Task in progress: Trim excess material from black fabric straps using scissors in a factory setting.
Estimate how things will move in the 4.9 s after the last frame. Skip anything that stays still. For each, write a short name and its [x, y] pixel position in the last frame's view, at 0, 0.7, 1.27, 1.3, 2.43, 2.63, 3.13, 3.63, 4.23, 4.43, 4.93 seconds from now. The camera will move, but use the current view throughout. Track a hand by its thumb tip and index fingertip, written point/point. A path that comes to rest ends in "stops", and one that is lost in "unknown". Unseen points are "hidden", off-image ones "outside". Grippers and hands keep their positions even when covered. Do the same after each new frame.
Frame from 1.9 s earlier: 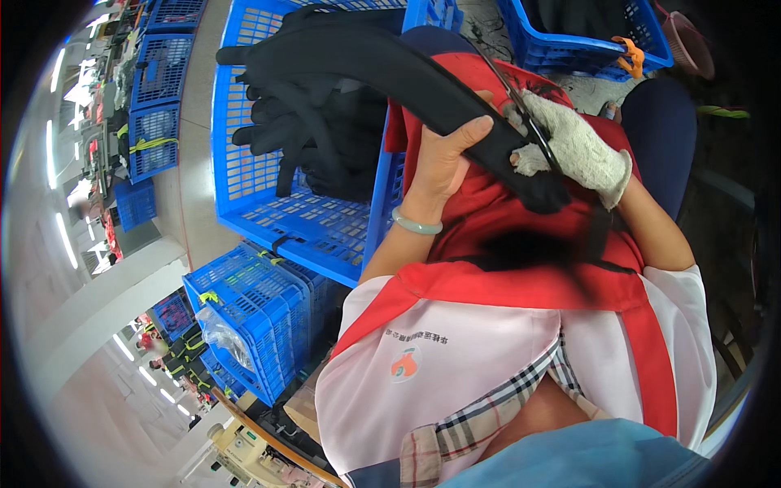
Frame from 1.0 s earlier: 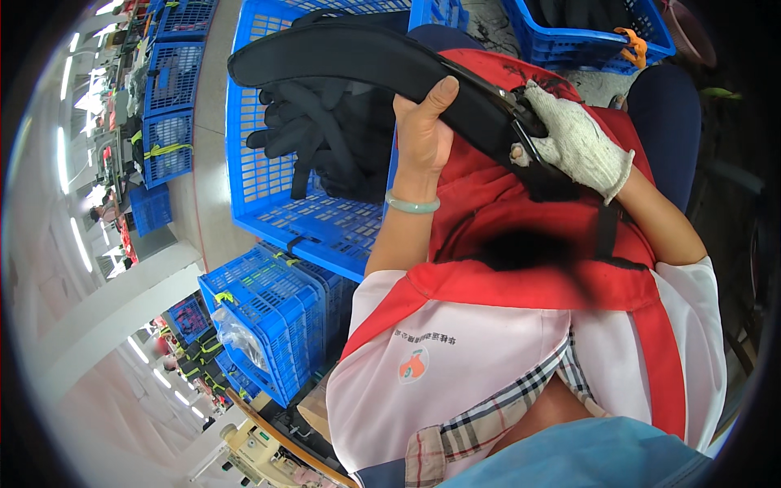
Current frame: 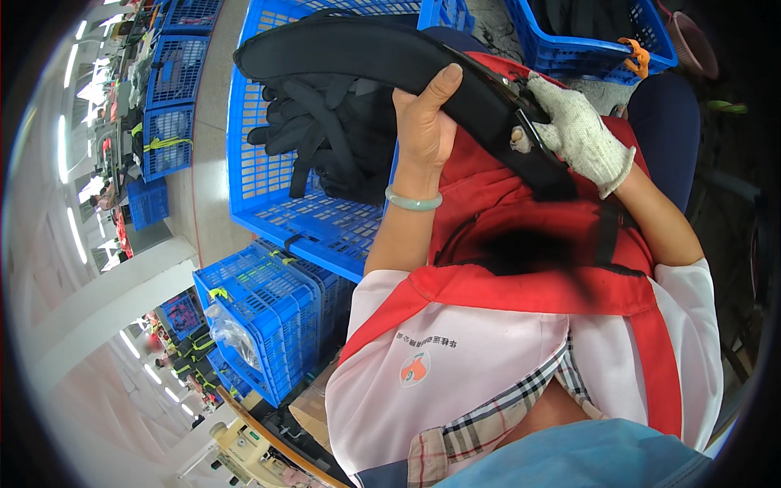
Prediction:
black-handled metal scissors: [512, 98] [511, 89] [567, 18] [571, 20] [557, 96] [574, 75] [647, 37] [703, 69] [573, 92] [546, 94] [555, 135]
black padded fabric strap: [415, 63] [411, 57] [422, 45] [452, 47] [493, 154] [504, 160] [544, 116] [501, 45] [417, 81] [440, 57] [422, 61]
left hand: [454, 74]/[439, 50] [452, 67]/[440, 47] [450, 112]/[441, 73] [464, 139]/[457, 97] [504, 71]/[502, 60] [528, 71]/[527, 62] [565, 200]/[568, 202] [606, 165]/[604, 109] [506, 120]/[499, 95] [516, 123]/[503, 88] [492, 106]/[479, 75]
right hand: [511, 138]/[523, 103] [505, 126]/[518, 103] [539, 46]/[530, 36] [543, 43]/[532, 30] [559, 139]/[573, 106] [562, 109]/[563, 95] [606, 68]/[602, 45] [661, 70]/[657, 47] [561, 126]/[561, 116] [535, 133]/[539, 103] [556, 192]/[566, 139]

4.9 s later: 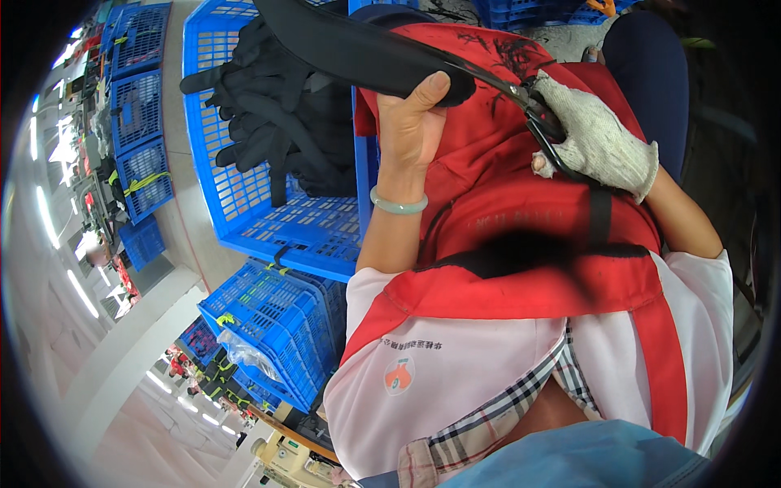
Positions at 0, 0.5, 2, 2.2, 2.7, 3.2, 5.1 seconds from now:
black-handled metal scissors: [522, 96] [521, 98] [502, 89] [501, 86] [496, 85] [503, 90] [498, 75]
black padded fabric strap: [348, 51] [351, 52] [359, 49] [360, 50] [367, 52] [374, 55] [375, 46]
left hand: [440, 81]/[417, 49] [448, 87]/[425, 54] [445, 86]/[425, 59] [451, 89]/[429, 61] unknown
right hand: [534, 161]/[536, 99] [530, 144]/[539, 123] [509, 150]/[516, 83] [509, 137]/[513, 77] [507, 150]/[509, 72] [512, 127]/[517, 83] [507, 104]/[509, 68]

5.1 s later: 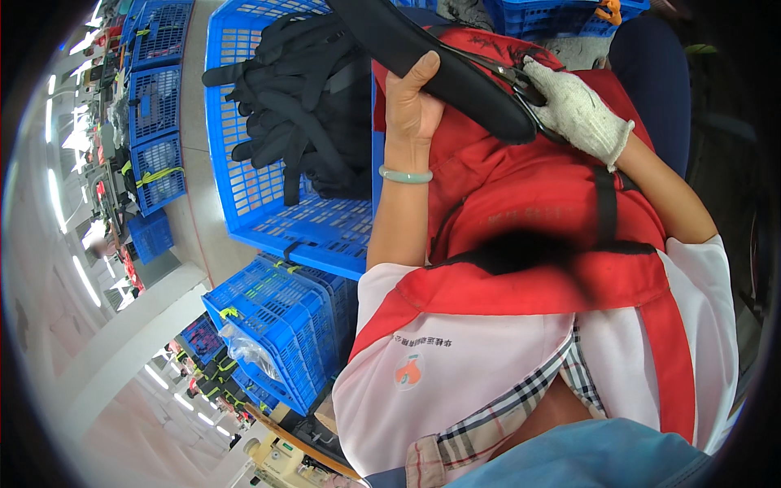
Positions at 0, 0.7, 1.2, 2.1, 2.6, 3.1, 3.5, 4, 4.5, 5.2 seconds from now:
black padded fabric strap: [397, 43] [407, 47] [403, 51] [405, 50] [408, 64] [418, 64] [418, 68] [423, 73] [429, 72] [431, 80]
left hand: [437, 64]/[424, 41] [429, 55]/[425, 37] [438, 64]/[425, 44] [447, 66]/[434, 45] [431, 87]/[420, 62] [451, 78]/[435, 51] [456, 84]/[433, 53] [455, 86]/[431, 52] [459, 87]/[439, 56] [450, 82]/[430, 57]
right hand: [519, 103]/[521, 69] [522, 100]/[519, 61] [528, 117]/[524, 63] [521, 95]/[519, 64] [519, 90]/[518, 59] [538, 84]/[523, 56] [550, 82]/[539, 70] [545, 96]/[528, 67] [550, 104]/[526, 66] [530, 89]/[526, 67]

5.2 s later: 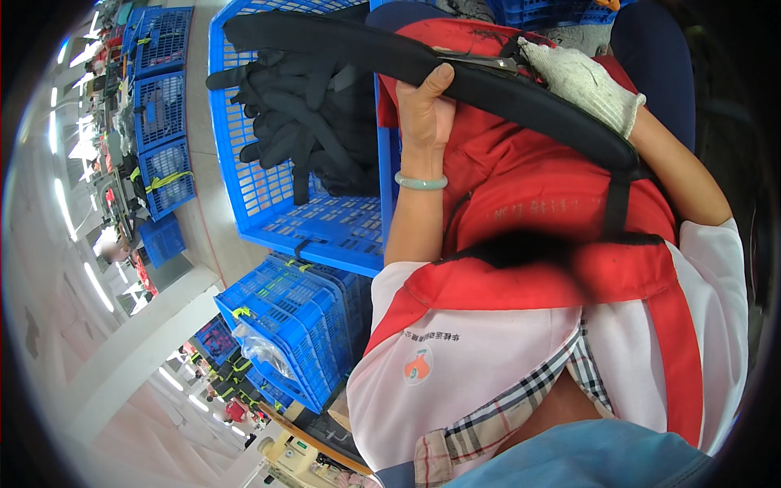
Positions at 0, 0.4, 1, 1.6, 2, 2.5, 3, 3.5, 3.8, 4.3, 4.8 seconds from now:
black-handled metal scissors: [505, 65] [514, 48] outside outside outside [552, 6] [543, 10] outside [487, 19] [494, 38] [462, 44]
black padded fabric strap: [430, 71] [434, 70] [515, 40] outside outside stops
black padded fabric strap: hidden hidden hidden hidden hidden [317, 123] [306, 134] [311, 75] [343, 38] [340, 43] [337, 33]
left hand: [448, 72]/[428, 48] [435, 64]/[417, 45] [445, 61]/[478, 52] outside outside [346, 140]/[332, 148] [323, 132]/[319, 135] [330, 75]/[323, 61] [418, 54]/[402, 35] [405, 58]/[395, 42] [356, 34]/[341, 17]
right hand: [530, 77]/[524, 55] [531, 70]/[523, 57] outside outside outside [553, 25]/[552, 26] [543, 23]/[543, 27] [470, 27]/[460, 17] [482, 73]/[470, 42] [486, 65]/[477, 55] [473, 101]/[480, 47]

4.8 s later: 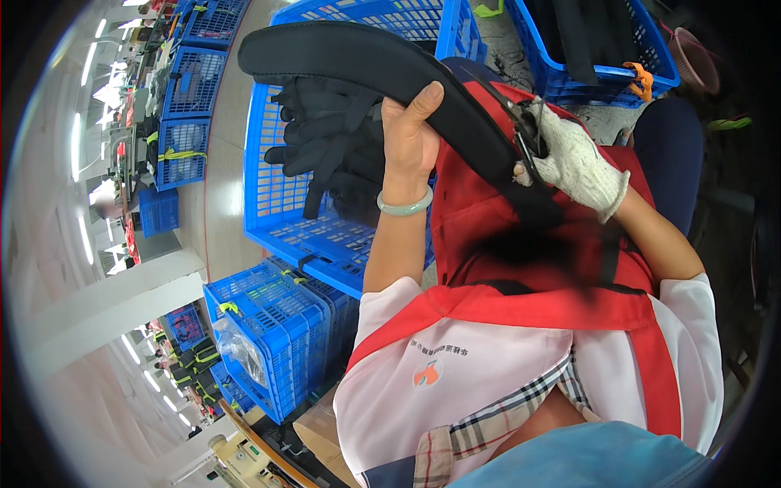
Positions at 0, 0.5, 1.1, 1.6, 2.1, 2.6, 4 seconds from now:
black-handled metal scissors: [515, 118] [516, 98] [524, 79] [566, 52] [597, 71] [570, 125] [537, 141]
black padded fabric strap: [421, 81] [434, 62] [454, 33] [477, 87] [509, 142] [447, 115] [431, 106]
left hand: [438, 88]/[428, 66] [465, 78]/[453, 55] [480, 51]/[472, 29] [491, 142]/[487, 113] [468, 144]/[467, 133] [521, 139]/[510, 116] [472, 90]/[474, 76]
right hand: [513, 172]/[527, 124] [509, 134]/[521, 119] [520, 101]/[515, 107] [562, 64]/[545, 64] [572, 92]/[560, 83] [543, 158]/[540, 152] [534, 175]/[542, 154]

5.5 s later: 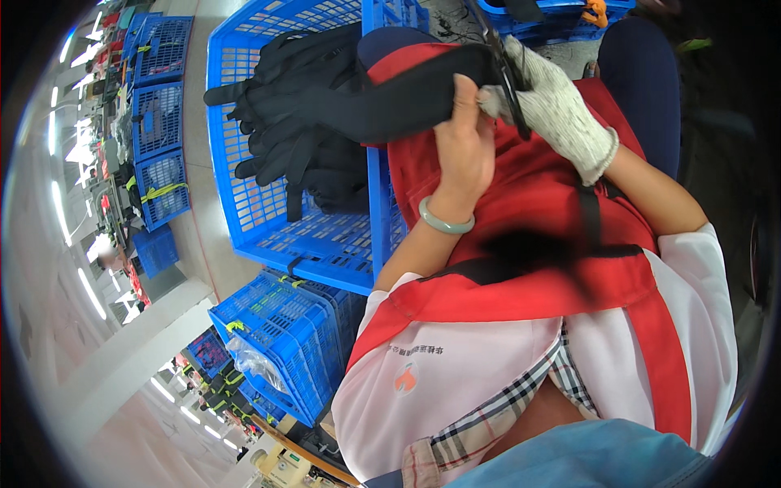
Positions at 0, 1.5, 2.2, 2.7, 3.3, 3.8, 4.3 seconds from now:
black-handled metal scissors: [500, 56] [517, 84] [508, 41] [502, 66] [522, 100] [516, 103] [520, 106]
black padded fabric strap: [384, 112] [425, 152] [466, 150] [374, 75] [354, 78] [358, 80] [364, 79]
left hand: [456, 79]/[466, 60] [450, 81]/[445, 66] [473, 66]/[464, 54] [451, 86]/[436, 62] [415, 78]/[406, 60] [432, 84]/[414, 62] [437, 86]/[415, 63]
right hand: [483, 92]/[493, 75] [518, 137]/[529, 91] [497, 68]/[485, 52] [491, 107]/[489, 86] [525, 158]/[529, 101] [521, 158]/[531, 115] [524, 151]/[535, 126]

